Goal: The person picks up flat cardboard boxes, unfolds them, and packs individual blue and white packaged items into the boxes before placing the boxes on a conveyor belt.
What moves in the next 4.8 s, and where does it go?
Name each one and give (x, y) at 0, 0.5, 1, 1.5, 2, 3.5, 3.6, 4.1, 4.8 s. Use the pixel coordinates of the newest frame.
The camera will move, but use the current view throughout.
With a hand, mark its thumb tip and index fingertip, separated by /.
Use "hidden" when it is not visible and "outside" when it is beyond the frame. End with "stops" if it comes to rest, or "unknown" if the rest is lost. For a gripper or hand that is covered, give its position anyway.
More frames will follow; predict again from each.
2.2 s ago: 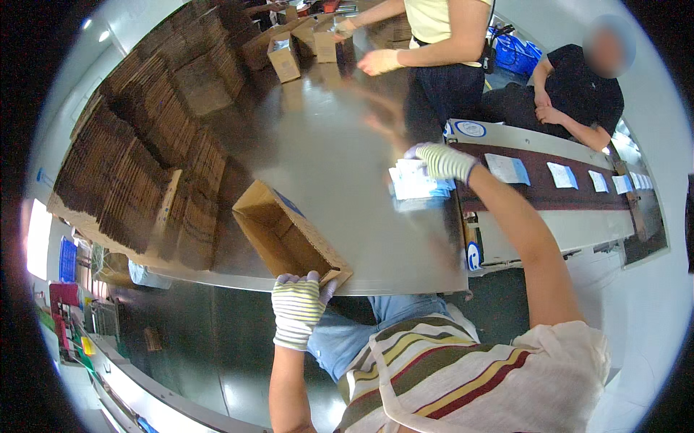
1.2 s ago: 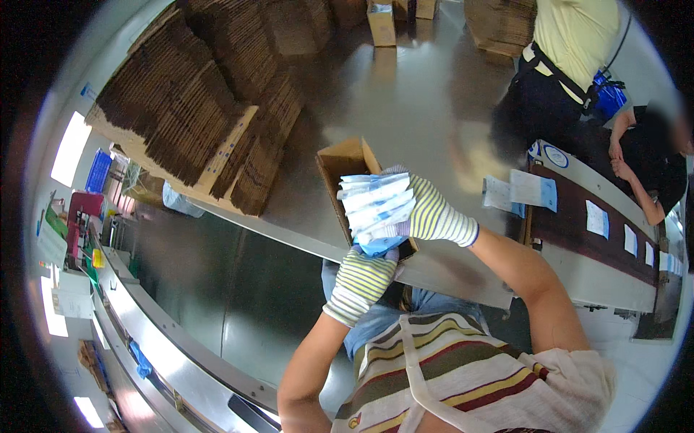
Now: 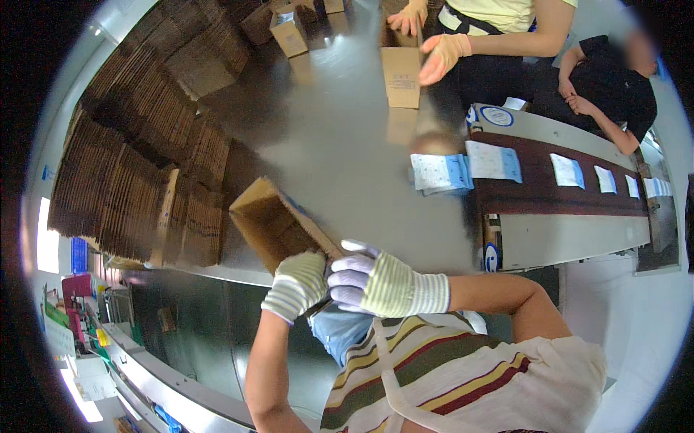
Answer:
brown cardboard box with blue print: (284, 236) (291, 240) (284, 246) (274, 252) (282, 243) (299, 247) (299, 248) (294, 248) (284, 258)
bunch of blue and white packets: (321, 294) (335, 281) (337, 279) (338, 279) hidden (331, 287) stops
bunch of blue and white packets: (439, 172) (443, 171) (417, 216) (373, 244) (254, 250) (321, 266) (321, 266) (322, 269) (317, 275)
bunch of blue and white packets: hidden hidden hidden hidden hidden (445, 170) (439, 174) (439, 188) (273, 209)
left hand: (325, 272)/(318, 270) (333, 265)/(319, 265) (335, 267)/(321, 266) (333, 266)/(323, 263) (343, 256)/(336, 246) (322, 250)/(310, 235) (322, 251)/(309, 235) (322, 252)/(309, 236) (331, 239)/(315, 225)
right hand: (347, 299)/(342, 289) (454, 171)/(446, 153) (436, 223)/(421, 198) (389, 249)/(381, 215) (286, 253)/(275, 209) (409, 222)/(409, 205) (443, 172)/(440, 160) (445, 199)/(443, 172) (294, 226)/(277, 192)

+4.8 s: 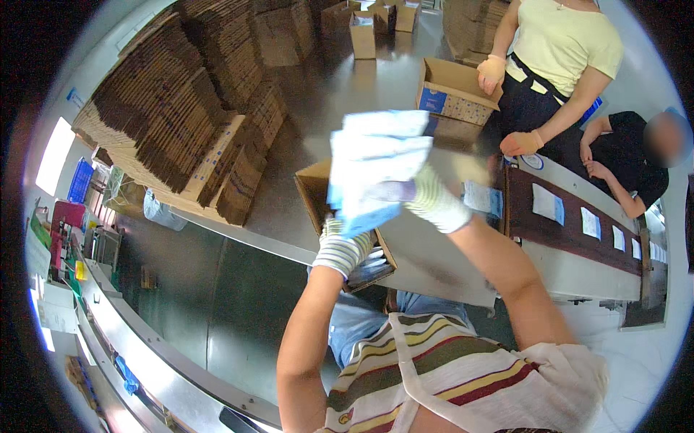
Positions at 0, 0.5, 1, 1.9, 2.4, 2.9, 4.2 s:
brown cardboard box with blue print: (342, 225) (369, 219) (372, 217) (370, 41) stops
brown cardboard box with blue print: hidden hidden hidden (121, 49) (120, 54) outside (385, 236)
bunch of blue and white packets: (375, 168) (347, 182) (367, 202) (371, 28) stops
left hand: (378, 226)/(366, 209) (388, 230)/(373, 222) (388, 245)/(384, 235) (318, 202)/(319, 177) (123, 75)/(117, 66) (165, 161)/(129, 106) (328, 259)/(312, 214)
right hand: (388, 189)/(371, 158) (359, 204)/(352, 160) (390, 313)/(375, 291) (379, 255)/(374, 222) (389, 275)/(385, 246) (405, 216)/(406, 188) (441, 238)/(442, 206)

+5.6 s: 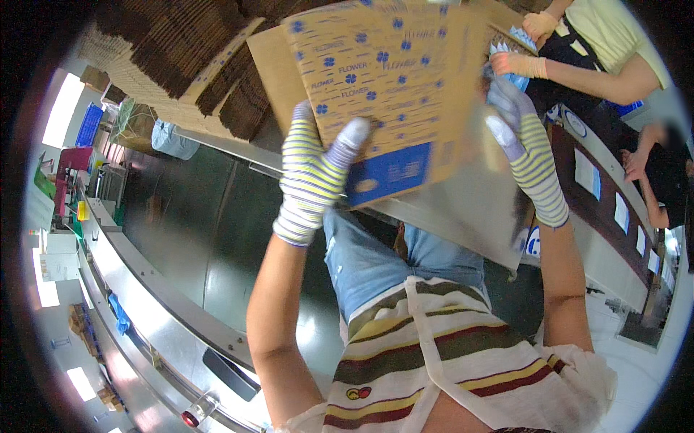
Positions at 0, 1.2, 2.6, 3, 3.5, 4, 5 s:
brown cardboard box with blue print: (380, 103) (403, 152) (393, 132) (390, 130) (388, 133) stops
left hand: (376, 134)/(349, 111) (402, 235)/(381, 224) (406, 194)/(401, 192) (408, 197)/(400, 196) (406, 199)/(400, 198) (408, 201)/(401, 198) (404, 197)/(395, 200)
right hand: (486, 120)/(495, 89) (418, 123)/(414, 128) (365, 89)/(377, 90) (362, 93)/(375, 93) (360, 101)/(373, 93) stops

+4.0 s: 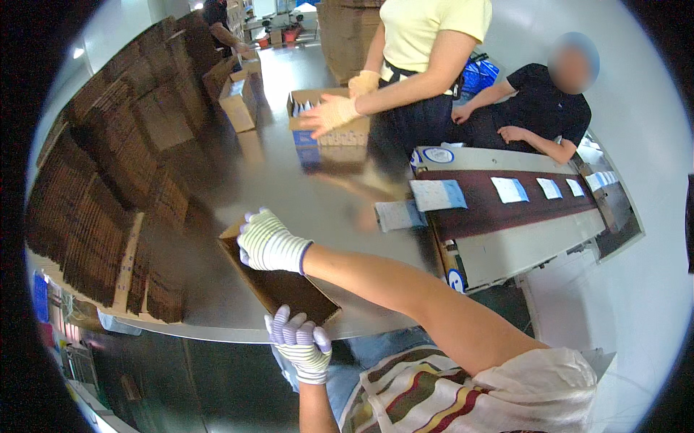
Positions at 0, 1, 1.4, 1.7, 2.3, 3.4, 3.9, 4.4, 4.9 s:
bunch of blue and white packets: hidden (401, 209) (401, 209) (401, 209) (389, 229) (261, 292) (301, 310) (307, 332) (336, 319)
left hand: (318, 325)/(312, 326) (313, 325)/(308, 330) (309, 321)/(303, 332) (312, 321)/(306, 332) (308, 327)/(302, 337) (325, 331)/(314, 329) (284, 269)/(278, 268) (310, 306)/(301, 303) (326, 304)/(309, 309)
right hand: (246, 255)/(254, 244) (244, 255)/(250, 243) (296, 210)/(296, 196) (391, 183)/(392, 177) (396, 239)/(387, 213) (302, 303)/(277, 270) (332, 311)/(293, 265) (334, 337)/(323, 323) (420, 183)/(419, 176)

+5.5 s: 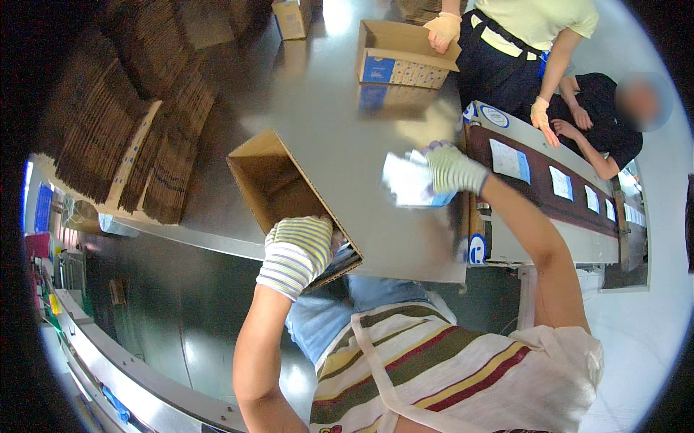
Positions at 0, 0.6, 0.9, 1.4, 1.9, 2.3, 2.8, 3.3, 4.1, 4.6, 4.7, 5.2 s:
brown cardboard box with blue print: (293, 206) (296, 204) (296, 206) (318, 196) (282, 213) (291, 203) (291, 210) (293, 211) (301, 240) (308, 235) (306, 229) (297, 220)
bunch of blue and white packets: (344, 258) (344, 257) (345, 256) (337, 251) (313, 259) (319, 258) (329, 267) (329, 267) (329, 267) (329, 267) (329, 267) (320, 266)
bunch of blue and white packets: (415, 181) (395, 203) (312, 153) (269, 167) (292, 225) (323, 235) (319, 239) (320, 243) (324, 252) (328, 257) (329, 252) (302, 245)
bunch of blue and white packets: hidden hidden hidden hidden (437, 156) (437, 156) (437, 156) (405, 201) (235, 181) (261, 179) (274, 193) (293, 181)
left hand: (336, 236)/(317, 234) (340, 236)/(321, 235) (337, 232)/(321, 217) (329, 193)/(314, 186) (294, 189)/(293, 183) (322, 206)/(305, 205) (319, 211)/(302, 203) (317, 214)/(304, 204) (316, 229)/(304, 223) (323, 230)/(307, 218) (326, 228)/(312, 211) (265, 208)/(265, 192)
right hand: (429, 193)/(420, 156) (389, 219)/(379, 199) (323, 193)/(310, 160) (320, 197)/(306, 168) (336, 291)/(325, 271) (340, 274)/(334, 265) (458, 131)/(458, 113) (419, 213)/(416, 180) (254, 188)/(257, 162) (278, 204)/(260, 140) (285, 215)/(271, 163) (337, 299)/(333, 283)

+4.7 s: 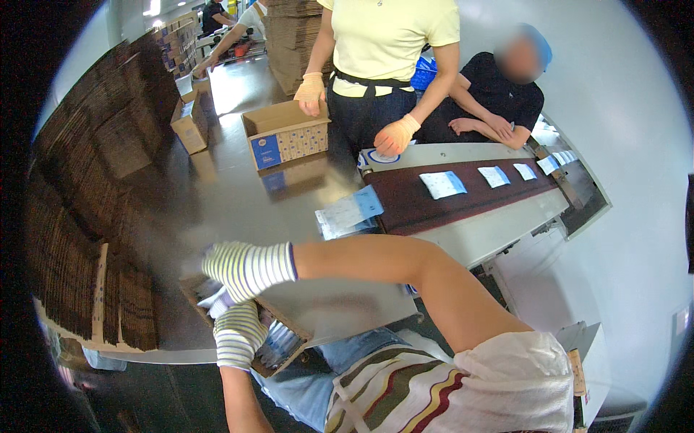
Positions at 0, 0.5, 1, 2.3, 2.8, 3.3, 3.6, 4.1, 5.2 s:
brown cardboard box with blue print: (252, 319) (231, 312) (180, 152) (182, 144) stops
brown cardboard box with blue print: hidden hidden hidden hidden hidden hidden (229, 313) (279, 353) (253, 334)
bunch of blue and white packets: (268, 330) (239, 318) hidden hidden hidden hidden hidden hidden hidden
bunch of blue and white packets: (215, 298) (225, 283) (176, 123) stops
left hand: (267, 313)/(251, 303) (202, 309)/(197, 296) (253, 339)/(234, 328) (186, 368)/(172, 347) unknown
right hand: (224, 311)/(199, 273) (292, 366)/(282, 354) (188, 258)/(167, 212) (316, 343)/(302, 322) (305, 349)/(296, 333) (296, 350)/(287, 327) (314, 249)/(296, 243) (304, 285)/(300, 274) (303, 358)/(312, 325)

